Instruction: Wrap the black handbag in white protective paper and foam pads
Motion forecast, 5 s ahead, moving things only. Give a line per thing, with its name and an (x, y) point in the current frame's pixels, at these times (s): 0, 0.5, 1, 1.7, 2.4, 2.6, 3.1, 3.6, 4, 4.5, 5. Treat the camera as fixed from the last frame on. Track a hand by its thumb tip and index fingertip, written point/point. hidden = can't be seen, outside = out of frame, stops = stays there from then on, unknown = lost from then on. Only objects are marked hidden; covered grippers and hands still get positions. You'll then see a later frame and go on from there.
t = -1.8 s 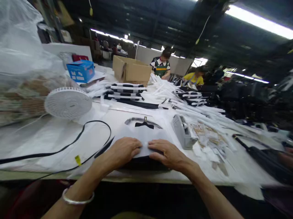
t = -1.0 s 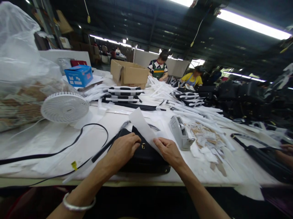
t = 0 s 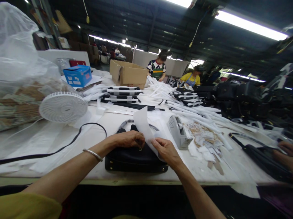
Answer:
white protective paper sheet: (145, 127) (141, 138) (136, 139) (132, 145) (139, 142) (138, 143) (138, 144) stops
left hand: (140, 146)/(141, 150) (135, 146)/(138, 147) (126, 156)/(132, 154) (115, 167)/(126, 159) (134, 149)/(135, 154) (135, 153)/(137, 155) (135, 155)/(139, 156) (135, 159)/(137, 163) (136, 160)/(138, 163) (133, 159)/(136, 159) (133, 160)/(140, 153)
right hand: (151, 140)/(150, 147) (144, 152)/(139, 146) (143, 148)/(138, 146) (143, 155)/(138, 146) (146, 155)/(141, 147) (146, 157)/(140, 148) (144, 155)/(140, 151) (143, 158)/(137, 154) (142, 160)/(139, 162) (142, 161)/(136, 156) (144, 160)/(139, 156)

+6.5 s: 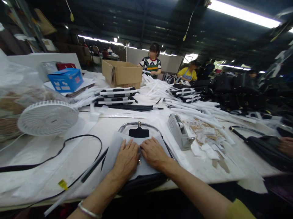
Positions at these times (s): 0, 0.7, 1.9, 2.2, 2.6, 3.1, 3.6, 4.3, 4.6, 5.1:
right hand: (142, 150)/(141, 150) (139, 149)/(143, 144) (142, 140)/(148, 145) (142, 141)/(148, 145) (143, 142)/(145, 146) (142, 143)/(145, 146) (142, 142)/(147, 146) (146, 139)/(150, 139) (146, 137)/(150, 137) (139, 127)/(141, 125)

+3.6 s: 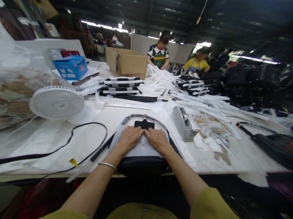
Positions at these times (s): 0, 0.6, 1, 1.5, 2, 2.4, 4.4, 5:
black handbag: (143, 152) (143, 152) (142, 150) (139, 147) (135, 153) (139, 154) (140, 152) (148, 138)
white protective paper sheet: (143, 147) (141, 146) (134, 143) (124, 140) (116, 149) (125, 157) (125, 154) (136, 143)
left hand: (143, 132)/(141, 133) (145, 139)/(147, 134) (147, 152)/(150, 147) (148, 153)/(150, 147) (147, 153)/(147, 147) (144, 152)/(136, 150) (137, 166)/(147, 156) unknown
right hand: (145, 131)/(149, 134) (149, 128)/(153, 128) (149, 127)/(152, 127) (142, 117)/(145, 115) (145, 138)/(144, 136) (147, 149)/(142, 148) (144, 153)/(143, 149) (141, 152)/(145, 154)

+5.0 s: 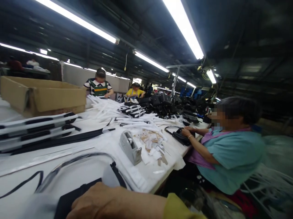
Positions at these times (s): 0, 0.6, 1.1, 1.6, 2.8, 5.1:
black handbag: (80, 198) outside (75, 214) (80, 211) (81, 201) (84, 191)
right hand: outside outside/(95, 210) (115, 201)/(106, 187) (107, 160)/(106, 158) (120, 183)/(108, 176) (117, 184)/(110, 171)

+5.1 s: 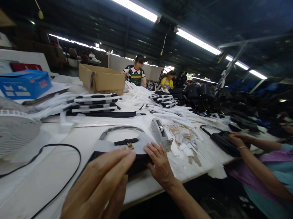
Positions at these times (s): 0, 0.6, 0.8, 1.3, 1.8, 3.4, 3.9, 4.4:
black handbag: (126, 155) (125, 158) (125, 158) (123, 162) stops
left hand: (121, 196)/(129, 163) (113, 171)/(118, 161) (113, 173)/(117, 163) (133, 199)/(141, 187) outside unknown
right hand: (149, 161)/(145, 148) (132, 168)/(126, 157) (132, 167)/(126, 158) outside outside unknown

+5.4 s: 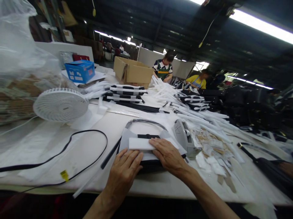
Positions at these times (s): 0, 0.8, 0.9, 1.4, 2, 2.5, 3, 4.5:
black handbag: (147, 153) (147, 153) (147, 153) (150, 157) (154, 160) (154, 159) (155, 157) (164, 148)
white foam pad: (146, 144) (152, 149) (152, 149) (152, 156) (153, 160) (154, 160) (153, 158) (165, 151)
left hand: (139, 161)/(144, 154) (144, 170)/(148, 156) (148, 169)/(148, 150) (136, 171)/(145, 161) (129, 158)/(130, 146) (131, 141)/(131, 129) (136, 137)/(139, 129) unknown
right hand: (155, 150)/(149, 141) (146, 174)/(147, 149) (147, 172)/(147, 149) (154, 183)/(154, 154) (160, 183)/(156, 160) (163, 185)/(156, 160) (159, 181)/(152, 159) (157, 166)/(155, 155)

